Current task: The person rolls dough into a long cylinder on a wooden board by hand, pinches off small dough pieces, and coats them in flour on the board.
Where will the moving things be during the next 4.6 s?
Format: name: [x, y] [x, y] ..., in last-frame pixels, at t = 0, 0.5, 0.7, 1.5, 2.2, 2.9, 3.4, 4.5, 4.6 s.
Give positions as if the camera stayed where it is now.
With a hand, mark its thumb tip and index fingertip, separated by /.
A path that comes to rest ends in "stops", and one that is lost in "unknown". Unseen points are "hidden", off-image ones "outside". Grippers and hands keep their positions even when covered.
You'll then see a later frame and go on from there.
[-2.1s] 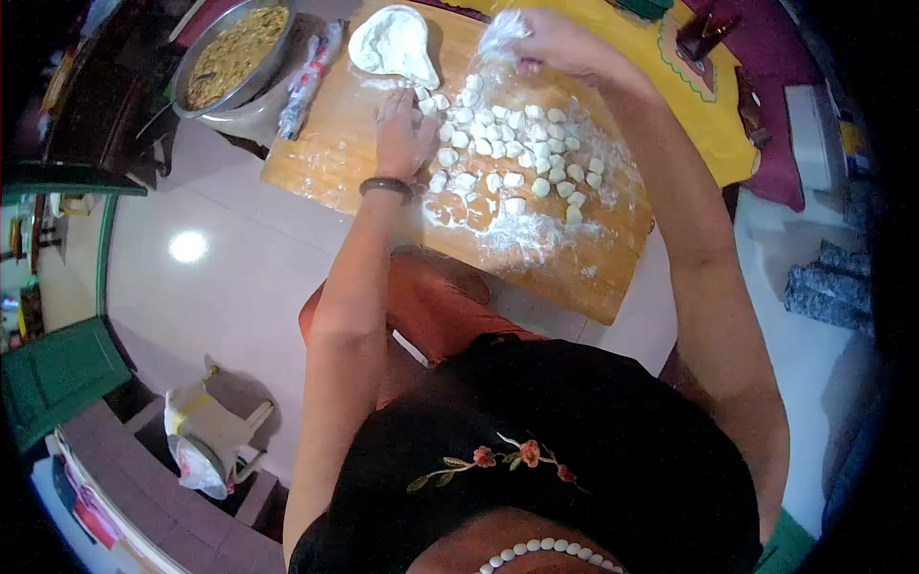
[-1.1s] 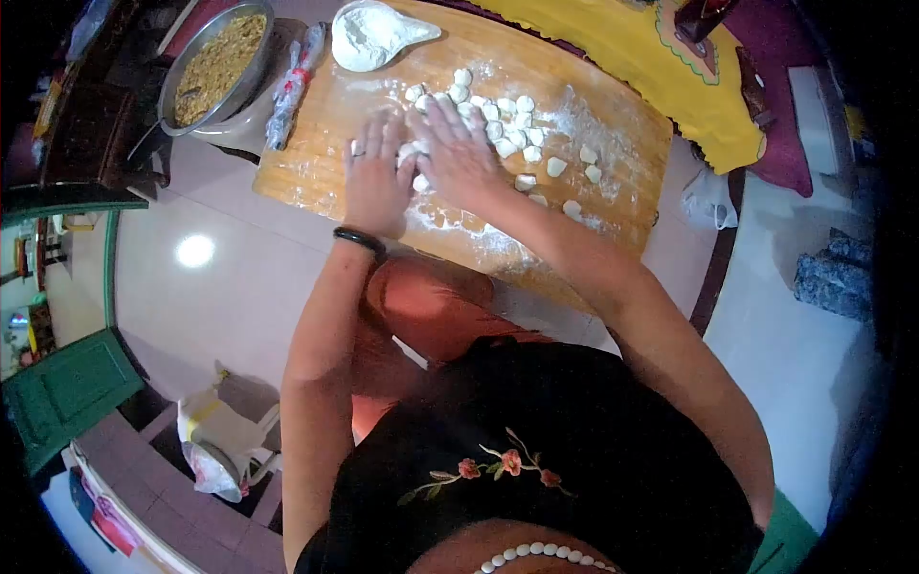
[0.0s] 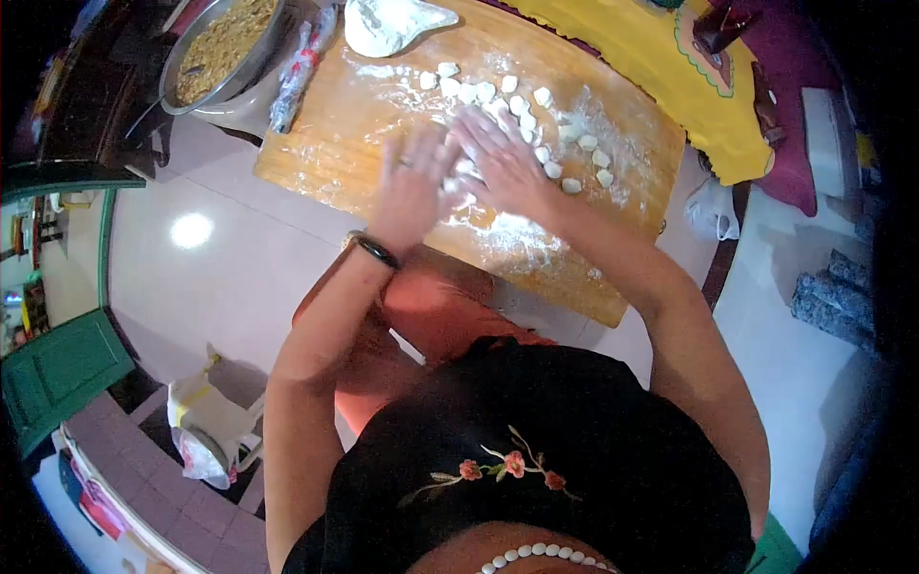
batch of small white dough pieces: [503, 129] [513, 124] [502, 133] [514, 148] [507, 139] [494, 154] [499, 149] [478, 141] [484, 148]
left hand: [467, 191]/[454, 138] [484, 197]/[475, 142] [446, 164]/[427, 112] [496, 147]/[478, 101] [506, 159]/[495, 112] [488, 191]/[470, 137] [513, 188]/[499, 133] [484, 170]/[475, 120] [468, 187]/[457, 137]
right hand: [456, 178]/[452, 127] [479, 176]/[480, 120] [433, 130]/[424, 80] [490, 126]/[486, 84] [520, 131]/[515, 84] [487, 177]/[478, 128] [501, 167]/[501, 113] [477, 131]/[466, 84] [469, 162]/[455, 113]

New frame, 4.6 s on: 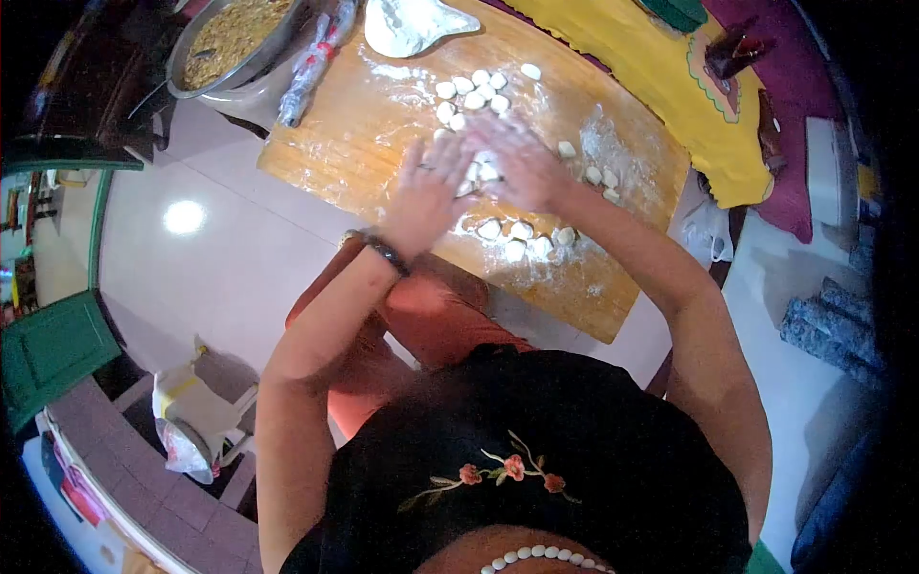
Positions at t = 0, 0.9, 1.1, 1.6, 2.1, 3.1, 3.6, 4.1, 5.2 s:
batch of small white dough pieces: [500, 161] [496, 174] [510, 168] [493, 159] [501, 140] [500, 146] [504, 143] [507, 132] [505, 132]
left hand: [478, 197]/[471, 147] [465, 142]/[446, 101] [485, 183]/[473, 135] [471, 200]/[443, 150] [516, 185]/[501, 138] [496, 215]/[486, 168] [522, 227]/[517, 174] [522, 206]/[511, 156] [512, 204]/[503, 156]
right hand: [482, 173]/[472, 122] [475, 121]/[468, 77] [487, 171]/[482, 121] [585, 191]/[588, 151] [535, 179]/[537, 134] [481, 216]/[466, 172] [517, 226]/[517, 176] [523, 202]/[526, 156] [510, 183]/[510, 138]

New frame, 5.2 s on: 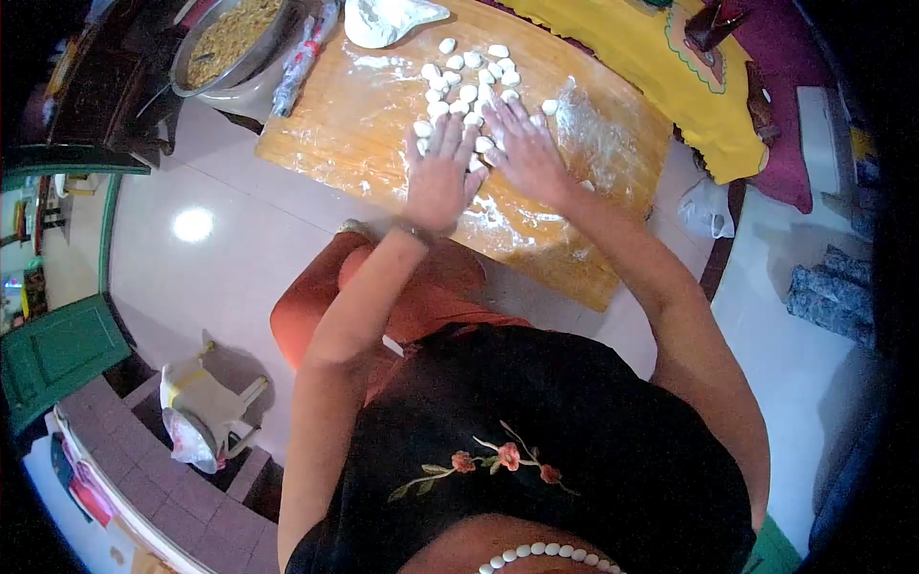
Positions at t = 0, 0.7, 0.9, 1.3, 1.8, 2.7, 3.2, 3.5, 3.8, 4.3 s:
batch of small white dough pieces: [474, 103] [472, 113] [469, 105] [471, 104] [472, 93] [462, 106] [459, 111] [477, 127] [473, 146] [473, 146]
left hand: [485, 168]/[473, 124] [506, 208]/[511, 160] [463, 157]/[455, 112] [497, 194]/[489, 142] [476, 146]/[455, 106] [431, 148]/[423, 107] [412, 152]/[408, 108] [432, 188]/[426, 132] [490, 182]/[473, 134] [776, 164]/[746, 62]
right hand: [482, 149]/[479, 107] [532, 187]/[534, 143] [480, 131]/[475, 88] [498, 173]/[499, 128] [487, 137]/[493, 97] [467, 148]/[468, 105] [479, 82]/[487, 45] [561, 134]/[565, 117] [675, 141]/[663, 127] [615, 59]/[568, 22]

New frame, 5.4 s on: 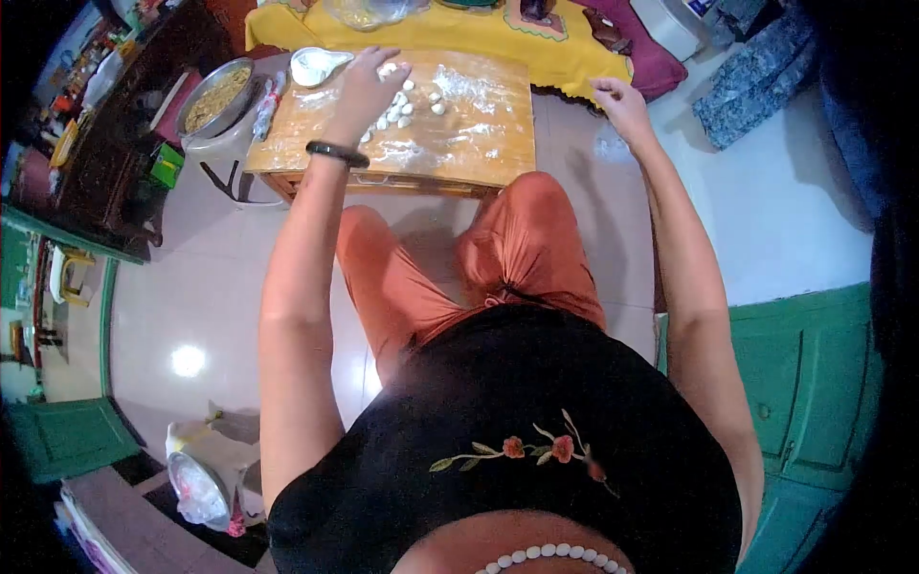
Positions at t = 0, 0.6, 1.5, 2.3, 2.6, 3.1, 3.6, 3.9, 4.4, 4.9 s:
left hand: [408, 69]/[394, 50] [548, 244]/[539, 225] [549, 283]/[545, 279] [528, 297]/[526, 296] [511, 271]/[511, 273] [365, 262]/[342, 242] [343, 309]/[331, 304] [346, 309]/[336, 310] [341, 326]/[338, 323] [338, 402]/[332, 388]
right hand: [595, 92]/[594, 86] [611, 225]/[610, 215] [571, 258]/[567, 245] [566, 267]/[564, 263] [590, 311]/[585, 309] [615, 190]/[609, 177] [607, 179]/[601, 166] [599, 174]/[593, 160] [611, 165]/[605, 154] [585, 153]/[578, 142]

